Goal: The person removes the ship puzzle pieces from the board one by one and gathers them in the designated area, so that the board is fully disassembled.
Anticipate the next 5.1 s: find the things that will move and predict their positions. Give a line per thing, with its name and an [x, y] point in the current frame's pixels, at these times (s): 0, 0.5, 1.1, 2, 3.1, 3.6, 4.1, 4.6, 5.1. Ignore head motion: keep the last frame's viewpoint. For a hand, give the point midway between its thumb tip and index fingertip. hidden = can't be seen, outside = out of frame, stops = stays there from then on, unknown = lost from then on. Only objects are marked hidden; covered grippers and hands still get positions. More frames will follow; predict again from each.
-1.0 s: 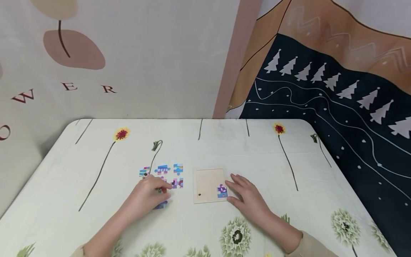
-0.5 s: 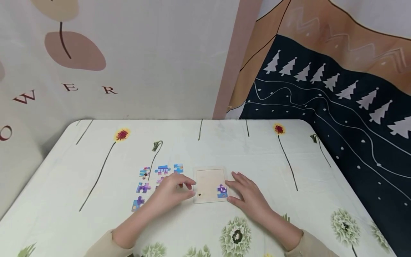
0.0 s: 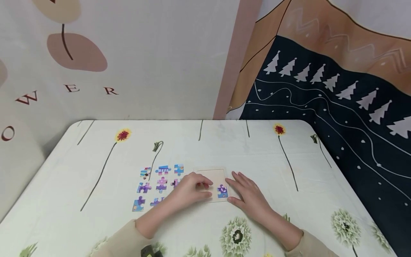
purple and blue jigsaw corner piece: [222, 191] [222, 191] [223, 192] [223, 192] [218, 189] [207, 191] [191, 194] [180, 197] [178, 199]
left hand: [206, 190] [214, 190] [215, 191] [216, 188] [210, 185] [200, 187] [183, 191] [172, 194] [171, 195]

